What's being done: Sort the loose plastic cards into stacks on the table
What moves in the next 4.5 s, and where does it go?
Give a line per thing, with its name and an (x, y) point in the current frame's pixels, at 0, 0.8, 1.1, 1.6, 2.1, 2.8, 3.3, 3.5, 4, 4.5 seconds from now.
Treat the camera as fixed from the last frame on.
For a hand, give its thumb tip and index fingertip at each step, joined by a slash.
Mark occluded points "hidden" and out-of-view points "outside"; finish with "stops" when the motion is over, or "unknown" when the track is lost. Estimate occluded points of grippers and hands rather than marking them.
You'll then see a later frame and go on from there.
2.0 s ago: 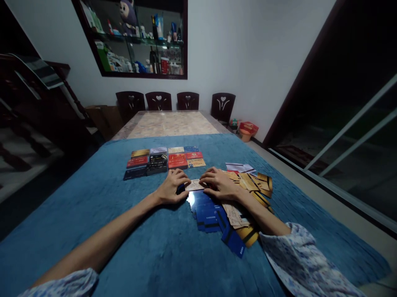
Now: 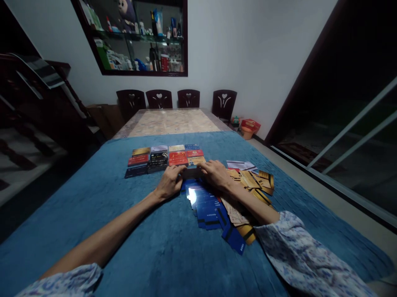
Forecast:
cream plastic card: (192, 173) (191, 173) (190, 172) (190, 171) (191, 171) (191, 165) (183, 153) (180, 148) (176, 146) (175, 145)
left hand: (180, 177)/(187, 170) (181, 176)/(186, 170) (180, 176)/(186, 169) (183, 179)/(187, 167) (184, 179)/(187, 167) (184, 173)/(186, 162) (176, 160)/(179, 153) (174, 155)/(176, 150) (171, 151)/(172, 149) (171, 151)/(171, 150)
right hand: (202, 170)/(196, 168) (201, 173)/(193, 166) (201, 175)/(193, 166) (201, 175)/(193, 164) (201, 176)/(194, 164) (201, 171)/(196, 162) (194, 158)/(191, 155) (191, 153)/(188, 151) (186, 149)/(183, 147) (183, 149)/(181, 147)

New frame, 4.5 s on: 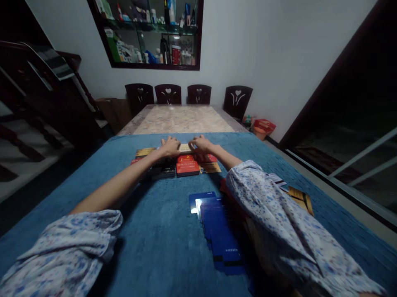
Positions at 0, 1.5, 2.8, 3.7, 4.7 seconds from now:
left hand: (178, 153)/(179, 151) (177, 154)/(179, 154) (185, 154)/(189, 153) (217, 180)/(220, 176) (232, 187)/(238, 183)
right hand: (193, 151)/(190, 148) (194, 152)/(192, 152) (202, 158)/(196, 153) (238, 178)/(231, 170) (244, 194)/(243, 188)

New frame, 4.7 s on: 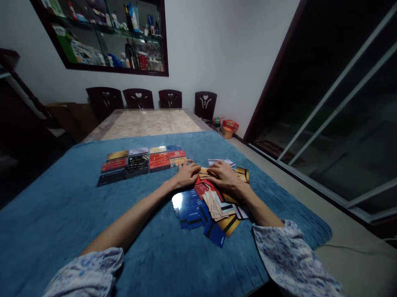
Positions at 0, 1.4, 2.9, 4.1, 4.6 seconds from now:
gold plastic card: (204, 172) (205, 168) (197, 163) (182, 161) (181, 161)
left hand: (197, 175)/(202, 172) (194, 171)/(201, 166) (188, 169)/(193, 160) (175, 167)/(175, 165) (175, 167)/(176, 164)
right hand: (206, 178)/(206, 174) (213, 170)/(207, 163) (202, 169)/(200, 159) (188, 165)/(184, 160) (187, 163)/(185, 163)

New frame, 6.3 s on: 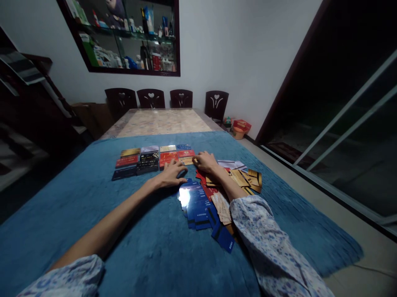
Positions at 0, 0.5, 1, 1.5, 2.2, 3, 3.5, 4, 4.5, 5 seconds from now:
blue plastic card: (182, 180) (183, 178) (179, 180) (177, 178) (177, 177) (171, 172) stops
left hand: (187, 181)/(187, 174) (184, 177)/(182, 173) (174, 184)/(178, 181) (171, 183)/(175, 179) (171, 182)/(174, 178) (161, 175)/(169, 168) (165, 180)/(169, 168) stops
right hand: (195, 162)/(193, 162) (191, 169)/(186, 168) (187, 182)/(182, 176) (185, 177)/(180, 173) (186, 182)/(178, 173) (183, 171)/(176, 168) (184, 173)/(176, 166) (183, 178)/(176, 167) stops

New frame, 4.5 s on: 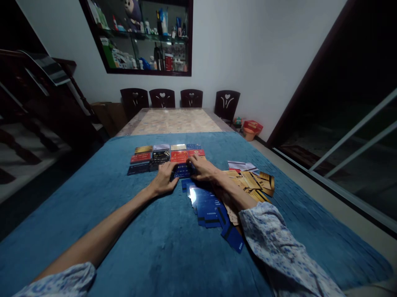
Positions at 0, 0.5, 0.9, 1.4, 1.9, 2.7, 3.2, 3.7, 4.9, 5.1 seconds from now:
blue plastic card: (182, 171) (183, 170) (186, 166) (191, 152) (193, 145) stops
left hand: (177, 177)/(179, 166) (179, 177)/(181, 165) (181, 173)/(184, 163) (185, 159)/(188, 152) (188, 151)/(189, 146) (186, 149)/(189, 149) (186, 149)/(189, 149) (187, 149)/(192, 146) (199, 156)/(201, 155) (202, 162)/(207, 162)
right hand: (193, 177)/(187, 164) (194, 175)/(188, 164) (197, 172)/(191, 163) (200, 159)/(196, 153) (200, 149)/(197, 144) stops

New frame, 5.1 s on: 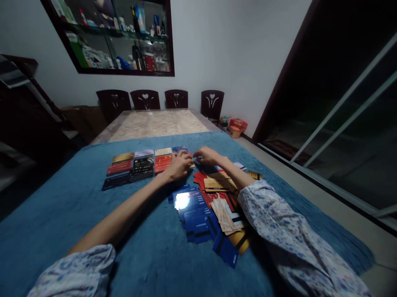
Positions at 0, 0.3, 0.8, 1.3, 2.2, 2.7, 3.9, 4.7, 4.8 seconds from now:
red plastic card: (200, 177) (200, 177) (203, 176) (197, 175) (193, 170) (191, 170) (191, 166) (188, 172) (187, 173)
left hand: (189, 167)/(195, 166) (193, 176)/(202, 174) (189, 183)/(204, 177) (187, 179)/(193, 179) (180, 172)/(184, 175) (179, 170)/(183, 173) (182, 170)/(187, 163) (180, 172)/(184, 174) (177, 172)/(180, 174)
right hand: (198, 160)/(192, 158) (201, 165)/(196, 163) (206, 174)/(205, 175) (200, 176)/(196, 175) (198, 175)/(194, 173) (199, 173)/(198, 174) (194, 168)/(189, 165) (193, 171)/(189, 169) (194, 170)/(190, 169)

